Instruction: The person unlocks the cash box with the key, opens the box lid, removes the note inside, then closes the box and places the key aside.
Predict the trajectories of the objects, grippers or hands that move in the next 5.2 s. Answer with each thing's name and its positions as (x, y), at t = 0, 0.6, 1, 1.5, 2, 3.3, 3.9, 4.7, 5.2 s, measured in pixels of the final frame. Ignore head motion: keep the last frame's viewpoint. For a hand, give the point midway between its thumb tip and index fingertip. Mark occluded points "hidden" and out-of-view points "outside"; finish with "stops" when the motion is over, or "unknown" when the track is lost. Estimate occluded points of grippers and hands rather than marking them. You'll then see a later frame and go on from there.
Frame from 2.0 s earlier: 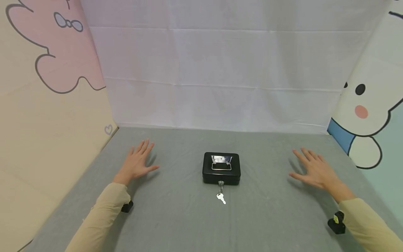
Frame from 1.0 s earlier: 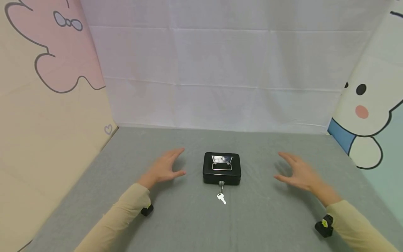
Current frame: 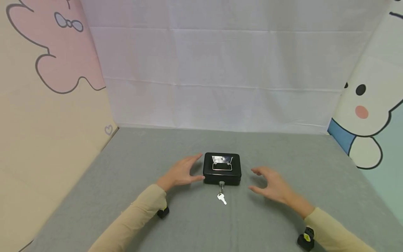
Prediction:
right hand: (249, 179) (238, 186) (230, 189) (223, 191) stops

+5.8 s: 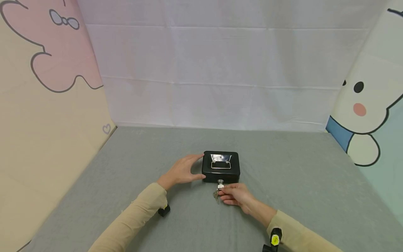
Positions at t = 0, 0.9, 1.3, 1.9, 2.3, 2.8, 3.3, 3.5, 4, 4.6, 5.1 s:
left hand: (204, 165) (203, 165) (203, 165) (203, 165) (202, 166) (203, 166) (203, 166) (203, 166) (203, 164) (203, 159) (203, 156)
right hand: (220, 190) (223, 189) (235, 184) (242, 172) (237, 173) (236, 172) (235, 171) (236, 171) (237, 168) (237, 161) (237, 158)

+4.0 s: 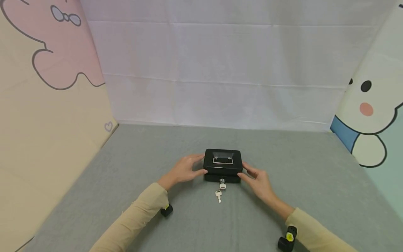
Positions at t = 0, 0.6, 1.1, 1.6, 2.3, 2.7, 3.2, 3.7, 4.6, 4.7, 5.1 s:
black metal cash box: (223, 165) (223, 165) (223, 164) (223, 164) (223, 163) (223, 161) (223, 158) stops
left hand: (205, 163) (205, 158) (205, 156) (205, 153) (204, 147) (203, 143) (205, 143) (206, 144) (205, 146) stops
right hand: (239, 168) (240, 161) (240, 158) (241, 155) (241, 148) (242, 144) (240, 142) (239, 144) (239, 145) (239, 146) (243, 147)

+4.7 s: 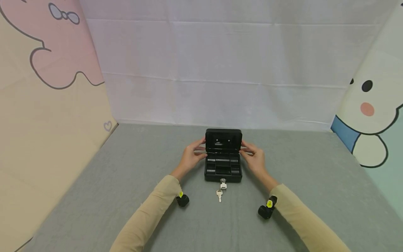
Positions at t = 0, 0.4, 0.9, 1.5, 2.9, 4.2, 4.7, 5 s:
black coin tray: (223, 166) (223, 166) (223, 166) (223, 166) (223, 166) (227, 161) (240, 158) (250, 157)
left hand: (205, 145) (204, 147) (204, 161) (206, 169) stops
right hand: (240, 146) (243, 147) (242, 153) (234, 163) (231, 165) (235, 158) (248, 157) (260, 158)

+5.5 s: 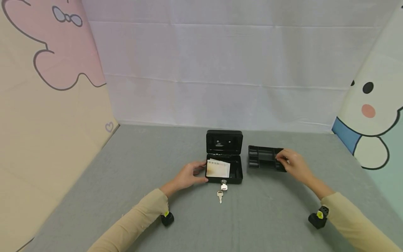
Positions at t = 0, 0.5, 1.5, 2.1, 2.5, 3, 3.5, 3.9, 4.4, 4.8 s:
right hand: (276, 160) (280, 161) (279, 163) (267, 156) (252, 156) (231, 162) (223, 166) (220, 166) (221, 165) (224, 163)

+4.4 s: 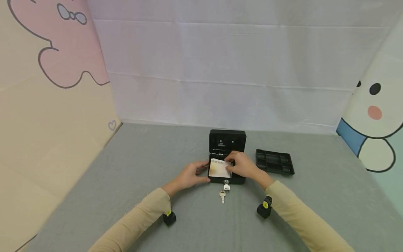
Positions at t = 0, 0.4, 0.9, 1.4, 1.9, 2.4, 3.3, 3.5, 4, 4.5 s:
cream and yellow paper note: (220, 169) (221, 168) (221, 168) (223, 165) (236, 158) (259, 163) (266, 186) (264, 187) stops
right hand: (224, 165) (226, 163) (228, 163) (231, 157) (244, 150) (268, 154) (271, 177) (269, 178) (268, 180) (270, 174)

